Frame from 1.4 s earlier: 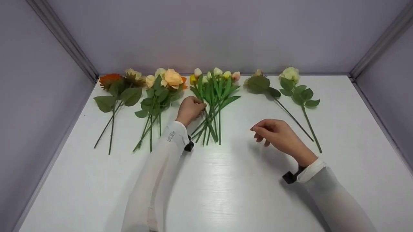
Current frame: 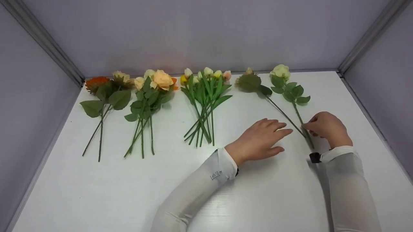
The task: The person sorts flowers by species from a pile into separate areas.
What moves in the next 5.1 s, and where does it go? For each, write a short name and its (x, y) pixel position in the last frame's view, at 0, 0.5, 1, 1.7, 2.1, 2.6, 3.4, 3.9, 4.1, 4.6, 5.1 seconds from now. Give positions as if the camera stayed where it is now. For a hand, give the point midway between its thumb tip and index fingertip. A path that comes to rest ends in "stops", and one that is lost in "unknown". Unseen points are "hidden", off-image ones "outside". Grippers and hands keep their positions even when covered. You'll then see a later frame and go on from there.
pale green-white rose: (292, 99) (292, 99) (304, 92) (225, 87) (203, 101) (198, 104) (153, 99) (153, 102) (153, 102) (151, 99) (151, 99)
left hand: (286, 138) (287, 141) (282, 136) (226, 108) (214, 119) (208, 119) (160, 107) (160, 110) (159, 109) (194, 105) (262, 130)
right hand: (305, 127) (306, 132) (312, 124) (239, 132) (221, 145) (217, 145) (221, 141) (221, 142) (221, 142) (263, 117) (291, 121)

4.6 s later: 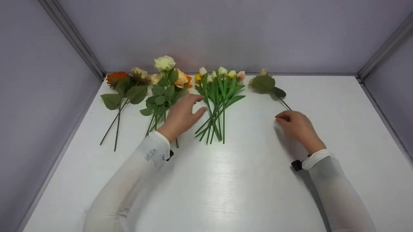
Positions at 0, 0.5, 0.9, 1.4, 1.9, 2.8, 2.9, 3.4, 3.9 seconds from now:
cream sunflower: (279, 97) (279, 97) (279, 97) (281, 98) (284, 87) (249, 77) (248, 77) (183, 75) (120, 93)
left hand: (207, 103) (274, 132) (284, 137) (283, 137) (275, 124) (253, 99) (252, 99) (186, 92) (126, 102)
right hand: (275, 119) (304, 125) (302, 123) (305, 126) (300, 117) (254, 123) (254, 123) (244, 129) (237, 136)

